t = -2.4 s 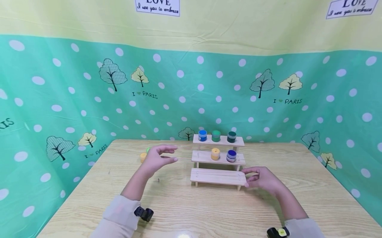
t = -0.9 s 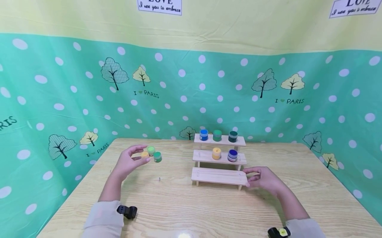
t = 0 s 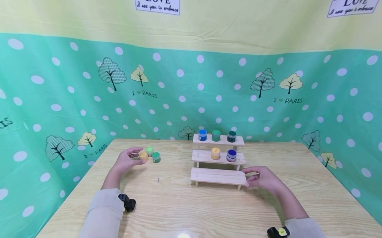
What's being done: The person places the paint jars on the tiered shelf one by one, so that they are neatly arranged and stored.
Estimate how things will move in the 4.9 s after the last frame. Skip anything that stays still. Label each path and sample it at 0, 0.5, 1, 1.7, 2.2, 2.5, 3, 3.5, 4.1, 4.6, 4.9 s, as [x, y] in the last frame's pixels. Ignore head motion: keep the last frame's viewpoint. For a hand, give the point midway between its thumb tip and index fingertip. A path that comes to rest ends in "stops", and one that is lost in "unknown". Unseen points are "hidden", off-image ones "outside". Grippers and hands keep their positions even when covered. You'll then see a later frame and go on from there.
yellow-orange paint jar: [144, 157] [144, 157] [144, 157] [143, 156] [146, 153] [148, 154] [154, 155] [161, 154] [173, 153] [185, 153] [190, 153]
left hand: [140, 156] [141, 156] [141, 157] [141, 156] [144, 153] [146, 154] [152, 155] [159, 155] [172, 154] [185, 154] [190, 153]

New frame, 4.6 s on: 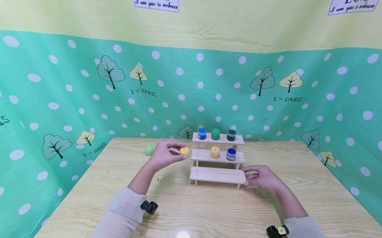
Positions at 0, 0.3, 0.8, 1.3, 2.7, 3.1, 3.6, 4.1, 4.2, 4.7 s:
yellow-orange paint jar: [184, 152] [190, 152] [197, 152] [200, 152] stops
left hand: [184, 153] [189, 152] [195, 152] [199, 153] [185, 153] [178, 154] [166, 155] [156, 153] [154, 153] [148, 152]

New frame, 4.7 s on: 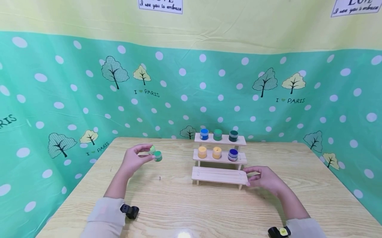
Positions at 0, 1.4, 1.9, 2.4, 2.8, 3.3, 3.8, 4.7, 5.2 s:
light green paint jar: [152, 149] [152, 149] [152, 150] [150, 151] [148, 147] [153, 144] [158, 146] [170, 152] [177, 156]
left hand: [150, 152] [148, 150] [150, 150] [148, 150] [146, 147] [151, 143] [157, 145] [169, 152] [177, 157]

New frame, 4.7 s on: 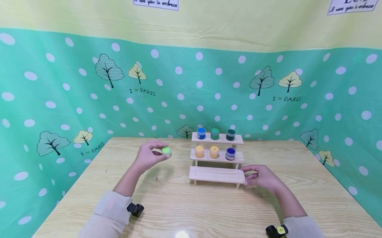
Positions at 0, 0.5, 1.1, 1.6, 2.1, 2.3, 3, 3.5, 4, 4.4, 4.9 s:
light green paint jar: [167, 152] [174, 157] [184, 160] [195, 165] [206, 170] [210, 171] [220, 173] stops
left hand: [166, 152] [174, 157] [185, 162] [196, 166] [208, 172] [211, 173] [221, 175] [223, 175] [220, 173] [214, 168] [205, 166]

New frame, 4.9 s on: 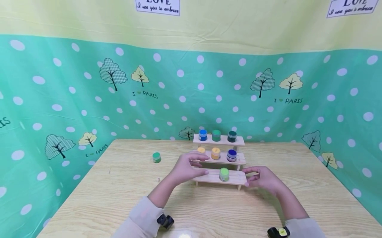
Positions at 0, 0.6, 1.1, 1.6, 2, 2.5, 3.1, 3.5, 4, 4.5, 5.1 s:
left hand: [207, 166] [189, 159] [174, 155] [162, 154] [157, 152] [155, 154] [154, 157] [155, 157] [155, 158] [157, 157] [160, 159]

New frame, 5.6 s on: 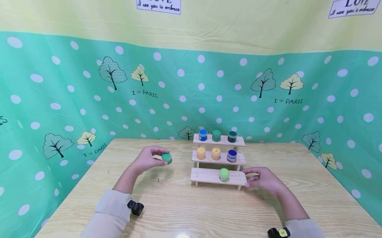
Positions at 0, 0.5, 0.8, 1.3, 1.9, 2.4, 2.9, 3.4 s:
green paint jar: [167, 158] [174, 160] [180, 164] [190, 168] [202, 172] [207, 174] stops
left hand: [165, 159] [173, 162] [179, 165] [189, 169] [201, 173] [206, 176] [208, 176] unknown

